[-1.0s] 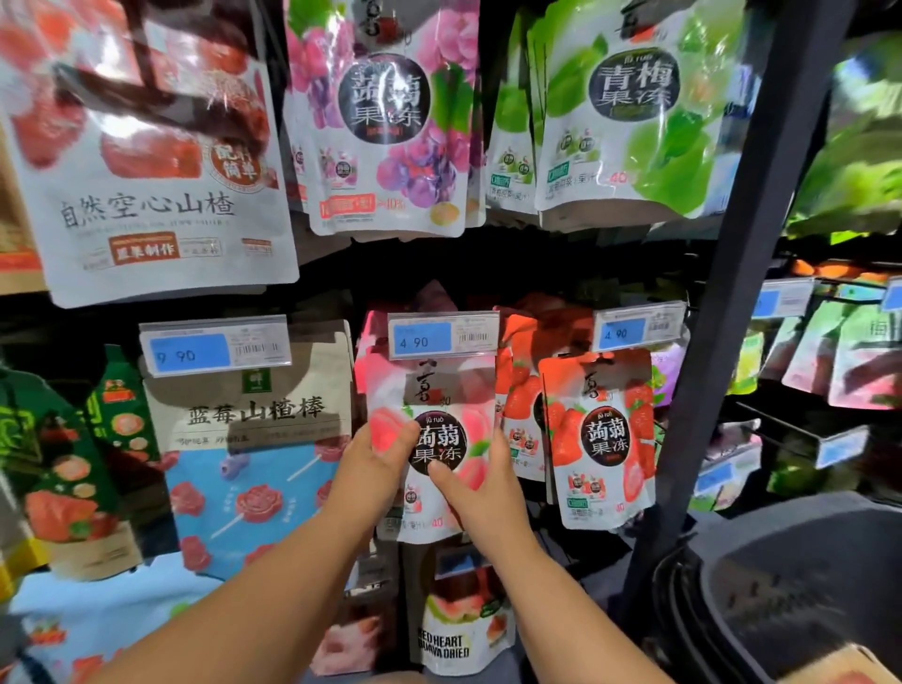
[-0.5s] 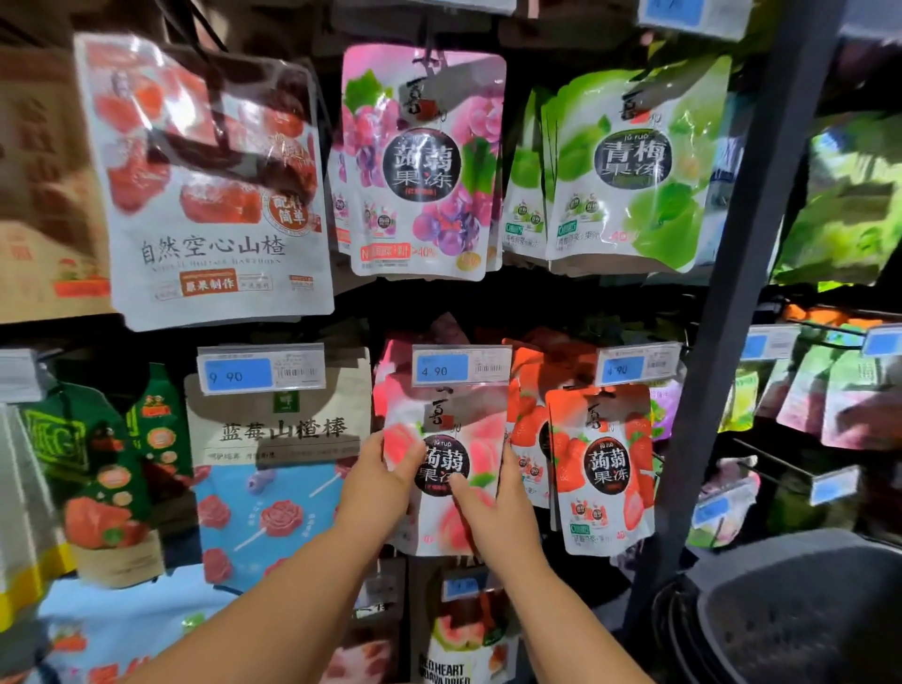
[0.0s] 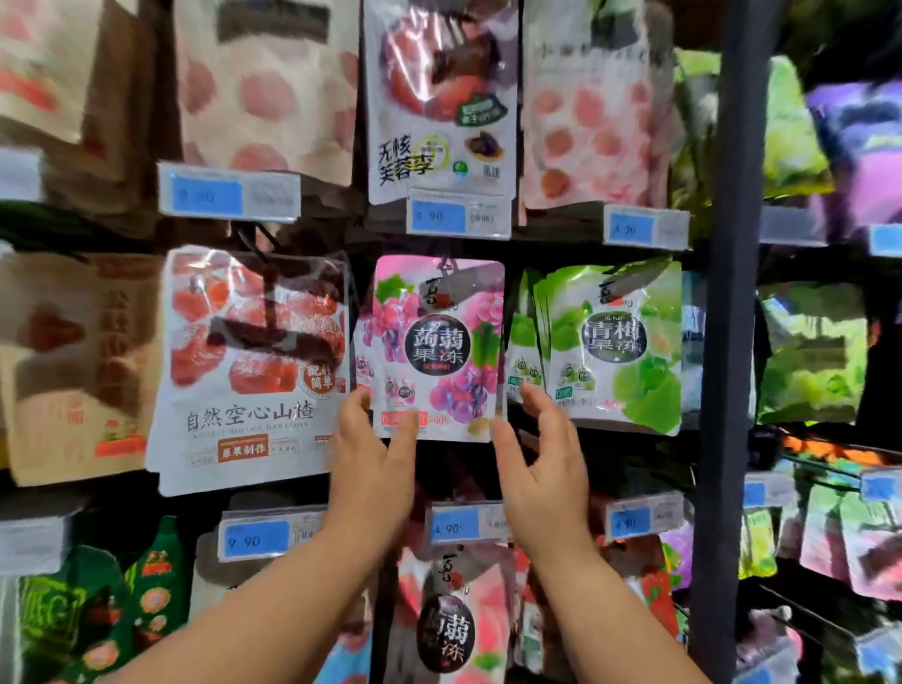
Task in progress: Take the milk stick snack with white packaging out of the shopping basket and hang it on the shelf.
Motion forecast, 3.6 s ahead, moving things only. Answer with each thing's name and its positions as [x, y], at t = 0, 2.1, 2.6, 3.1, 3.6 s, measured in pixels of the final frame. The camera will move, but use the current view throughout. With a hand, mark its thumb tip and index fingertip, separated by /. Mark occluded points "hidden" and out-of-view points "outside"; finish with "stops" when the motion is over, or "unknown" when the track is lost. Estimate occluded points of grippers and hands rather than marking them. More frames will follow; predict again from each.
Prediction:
blue and white price tag: [228, 193] [251, 189] [254, 161] [198, 37] hidden
blue and white price tag: [458, 217] [432, 227] [449, 238] [426, 171] hidden
left hand: [408, 408]/[371, 387] [267, 212]/[254, 206] [256, 187]/[234, 181] [267, 22]/[266, 49] outside
right hand: [494, 417]/[516, 380] [411, 192]/[446, 220] [442, 223]/[460, 199] [411, 112]/[451, 151] outside

